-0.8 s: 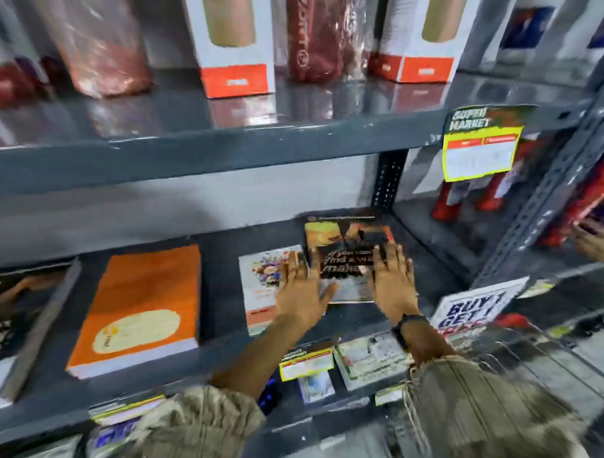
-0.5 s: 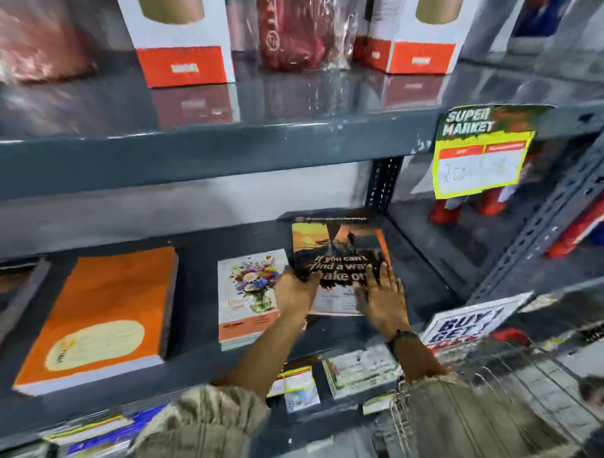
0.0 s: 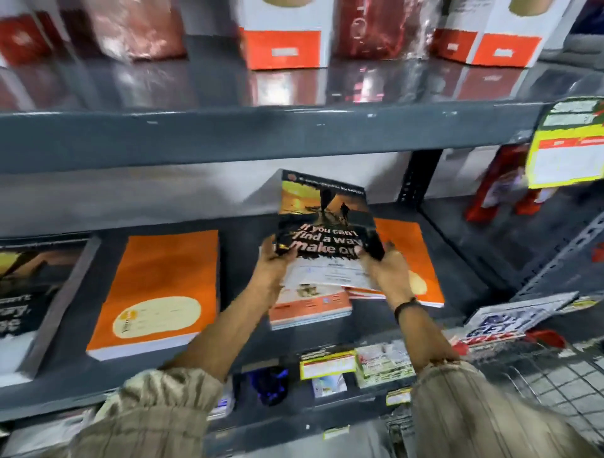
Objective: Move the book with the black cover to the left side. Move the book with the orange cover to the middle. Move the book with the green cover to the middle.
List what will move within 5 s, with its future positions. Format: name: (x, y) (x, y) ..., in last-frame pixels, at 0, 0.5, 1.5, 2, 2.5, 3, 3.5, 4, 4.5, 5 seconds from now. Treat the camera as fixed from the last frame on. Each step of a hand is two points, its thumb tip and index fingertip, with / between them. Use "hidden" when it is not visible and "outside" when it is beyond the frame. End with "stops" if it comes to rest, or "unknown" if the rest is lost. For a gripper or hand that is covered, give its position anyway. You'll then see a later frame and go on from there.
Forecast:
black book with sunset and quote cover: (327, 229) (49, 276) (3, 307) stops
orange notebook: (406, 257) (406, 257) (389, 255) (390, 253) (244, 245) (168, 281) (162, 281) stops
green Coffee notebook: hidden (343, 239) (343, 239) (343, 239) (343, 239) (343, 239) (375, 252) (373, 243) (304, 274) (302, 275)
white notebook with flower bouquet cover: hidden hidden (369, 291) (369, 291) (369, 291) (369, 291) (369, 291) (369, 291) (369, 291) (371, 261)
left hand: (297, 253)/(290, 237) outside (332, 261)/(333, 255) (370, 251)/(370, 249) (196, 259)/(204, 247) (106, 302)/(106, 295) (359, 261)/(352, 250) (365, 239)/(356, 233) (295, 262)/(284, 260) (376, 247)/(353, 253)
right hand: (356, 248)/(367, 248) (50, 317)/(62, 299) (379, 261)/(386, 257) (407, 271)/(422, 261) (276, 268)/(275, 237) (201, 289)/(209, 258) (387, 264)/(397, 257) (401, 263)/(406, 246) (333, 284)/(353, 263) (395, 267)/(406, 269)

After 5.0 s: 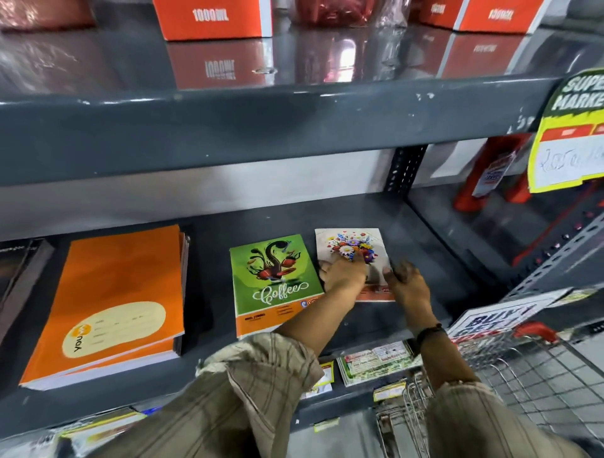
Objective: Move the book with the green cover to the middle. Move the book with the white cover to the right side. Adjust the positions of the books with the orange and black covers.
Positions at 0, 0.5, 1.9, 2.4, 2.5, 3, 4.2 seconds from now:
black book with sunset and quote cover: (13, 274) (13, 274) (13, 274) (13, 274) (13, 274) (13, 274) outside
orange notebook: (115, 297) (115, 297) (115, 297) (115, 297) (115, 297) (113, 297) (74, 309)
white notebook with flower bouquet cover: (353, 261) (335, 247) (277, 278) stops
left hand: (356, 248)/(333, 253) (312, 222)/(317, 226) (257, 334)/(234, 295) (253, 333)/(233, 298) (246, 336)/(228, 301) (73, 371)/(54, 326) outside
right hand: (379, 267)/(391, 267) (368, 271)/(386, 242) (300, 324)/(313, 282) (302, 324)/(313, 283) (294, 323)/(314, 279) (139, 357)/(171, 311) outside

